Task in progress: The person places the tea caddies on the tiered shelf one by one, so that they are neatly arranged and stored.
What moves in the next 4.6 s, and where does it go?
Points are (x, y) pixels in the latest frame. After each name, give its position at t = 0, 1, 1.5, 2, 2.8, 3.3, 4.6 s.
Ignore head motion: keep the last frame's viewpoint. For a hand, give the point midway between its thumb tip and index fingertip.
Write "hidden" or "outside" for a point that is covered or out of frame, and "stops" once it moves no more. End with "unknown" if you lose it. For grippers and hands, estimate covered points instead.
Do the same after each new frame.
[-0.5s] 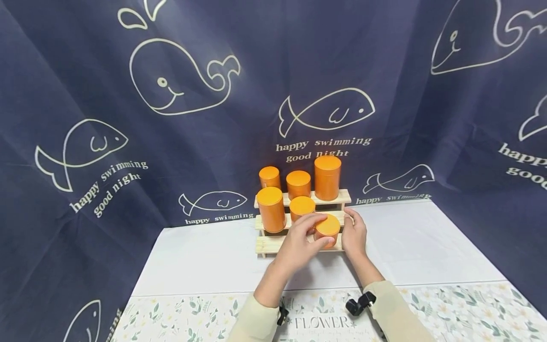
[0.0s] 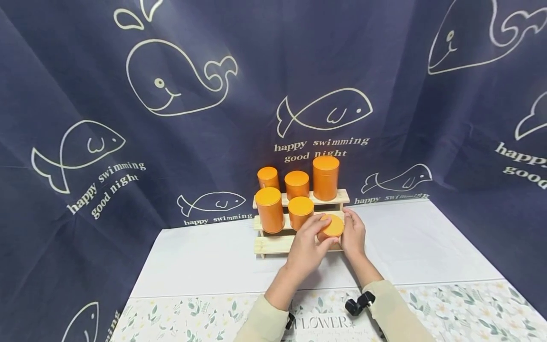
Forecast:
small orange tea caddy: (331, 230) (336, 224) (334, 221) (333, 215) (331, 211) stops

